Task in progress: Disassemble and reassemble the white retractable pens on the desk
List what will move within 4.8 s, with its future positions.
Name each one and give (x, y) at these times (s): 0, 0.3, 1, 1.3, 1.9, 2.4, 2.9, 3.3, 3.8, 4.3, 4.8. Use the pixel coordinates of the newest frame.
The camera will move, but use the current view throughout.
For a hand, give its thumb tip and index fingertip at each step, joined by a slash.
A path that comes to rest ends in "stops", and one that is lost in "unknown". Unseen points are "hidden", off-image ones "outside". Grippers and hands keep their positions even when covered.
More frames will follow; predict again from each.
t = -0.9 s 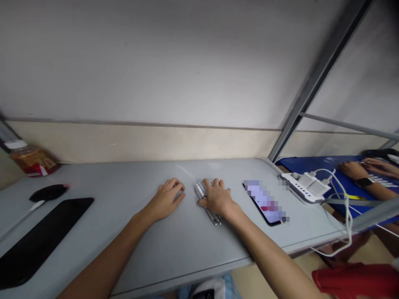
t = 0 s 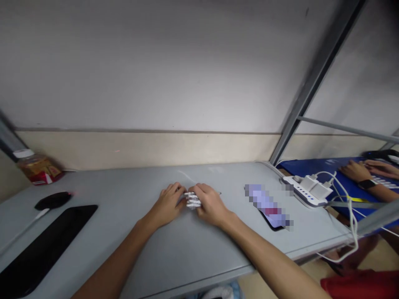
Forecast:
bunch of white and gray retractable pens: (197, 199) (213, 183) (207, 188) (208, 188) (194, 196) (189, 194) (187, 205) (185, 205) (187, 215) (187, 221) (188, 218)
left hand: (184, 199)/(187, 197) (186, 198)/(187, 197) (185, 197)/(188, 190) (185, 191)/(186, 182) (201, 207)/(197, 186) (197, 195)/(196, 186) (195, 193)/(194, 192) (190, 190)/(189, 194) (196, 198)/(191, 197) (196, 201)/(194, 195) (196, 202)/(191, 194)
right hand: (200, 204)/(190, 196) (204, 181)/(207, 173) (196, 189)/(202, 184) (196, 190)/(202, 190) (189, 203)/(186, 193) (187, 209)/(185, 201) (182, 215)/(185, 207) (188, 203)/(195, 205) (195, 213)/(197, 211) (196, 214)/(201, 212) (196, 213)/(199, 196)

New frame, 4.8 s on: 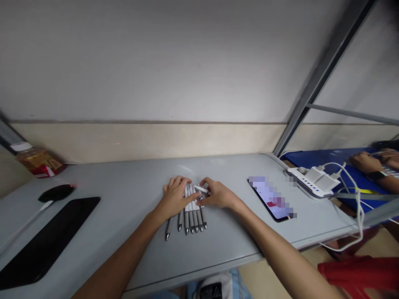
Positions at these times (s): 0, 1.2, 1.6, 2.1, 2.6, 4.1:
left hand: (198, 193)/(192, 186) (187, 190)/(184, 187) (189, 191)/(185, 187) (179, 193)/(183, 183) (184, 192)/(183, 186) (185, 193)/(186, 186)
right hand: (198, 205)/(201, 188) (200, 202)/(197, 189) (195, 203)/(197, 192) (195, 204)/(196, 189) (188, 209)/(193, 188) (200, 194)/(199, 187)

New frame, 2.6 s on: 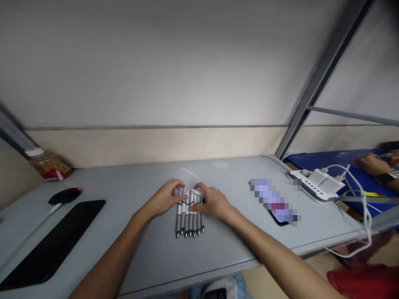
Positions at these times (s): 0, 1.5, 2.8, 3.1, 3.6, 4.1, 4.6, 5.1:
white retractable pen with gray grip: (201, 195) (206, 190) (211, 184) (202, 181) (192, 180) stops
left hand: (186, 195)/(185, 188) (187, 196)/(188, 189) (196, 192)/(195, 188) (197, 193)/(197, 187) (186, 184)/(188, 184) stops
right hand: (190, 212)/(195, 191) (202, 197)/(200, 189) (213, 168)/(209, 170) (211, 171)/(210, 171) (206, 176)/(207, 186) (206, 176)/(208, 190) stops

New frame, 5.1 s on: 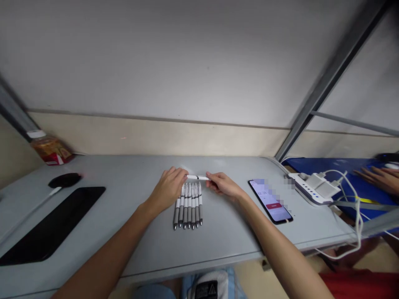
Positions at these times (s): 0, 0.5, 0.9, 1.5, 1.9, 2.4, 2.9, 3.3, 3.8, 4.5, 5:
white retractable pen with gray grip: (191, 177) (192, 178) (191, 178) (192, 179) (193, 179) (194, 185) (195, 182) (199, 181) (200, 171) (197, 181) (196, 183)
left hand: (187, 178)/(188, 181) (187, 180)/(189, 181) (186, 180)/(187, 184) (186, 180)/(186, 186) (189, 181)/(189, 184) (190, 184)/(189, 190) (195, 185)/(194, 189) (194, 184)/(199, 184) (188, 178)/(192, 177) (190, 183)/(194, 183) (192, 185)/(193, 190)
right hand: (207, 173)/(208, 188) (206, 173)/(208, 187) (206, 174)/(209, 187) (205, 178)/(204, 183) (205, 180)/(203, 180) (198, 186)/(196, 186) (198, 184)/(197, 187) (205, 182)/(200, 180) (211, 169)/(207, 168) (201, 184)/(197, 180) (198, 186)/(196, 183)

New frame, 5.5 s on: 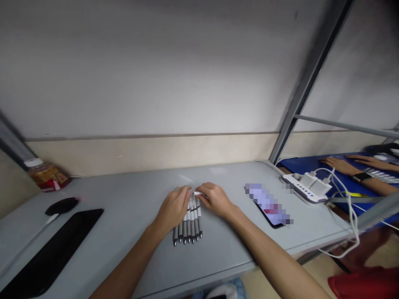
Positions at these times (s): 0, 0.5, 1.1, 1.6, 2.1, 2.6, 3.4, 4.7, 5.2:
white retractable pen with gray grip: (195, 193) (193, 194) (195, 195) (194, 194) (194, 191) (223, 188) (222, 189) (229, 206) (227, 199)
left hand: (191, 194)/(193, 196) (190, 194)/(191, 198) (190, 197)/(194, 199) (185, 201)/(191, 204) (186, 194)/(189, 194) (193, 201)/(196, 192) (198, 210)/(201, 202) (195, 210)/(199, 201) (195, 210)/(198, 198)
right hand: (197, 196)/(195, 194) (196, 196)/(196, 195) (196, 199)/(196, 196) (195, 198)/(197, 202) (199, 196)/(196, 191) (221, 170)/(221, 165) (220, 171)/(219, 169) (223, 188)/(222, 188) (193, 205)/(195, 196)

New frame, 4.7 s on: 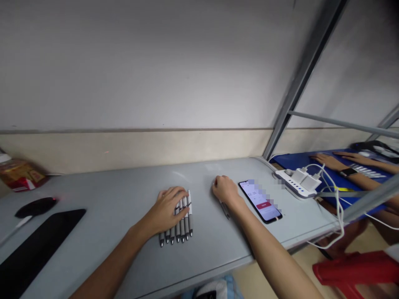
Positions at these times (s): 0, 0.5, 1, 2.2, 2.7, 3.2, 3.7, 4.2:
white retractable pen with gray grip: hidden (190, 215) (194, 214) (186, 185) (185, 190) (180, 193) (182, 192) (182, 190)
left hand: (186, 208)/(190, 199) (187, 208)/(189, 196) (186, 209)/(189, 197) (178, 195)/(178, 183) (178, 193)/(182, 191) (173, 195)/(173, 203) (178, 195)/(178, 198) (178, 194)/(179, 195)
right hand: (216, 185)/(215, 186) (184, 204)/(186, 194) (194, 202)/(191, 195) (199, 177)/(202, 183) (196, 181)/(200, 197) (192, 192)/(195, 200) (194, 191)/(193, 193) (195, 192)/(191, 189)

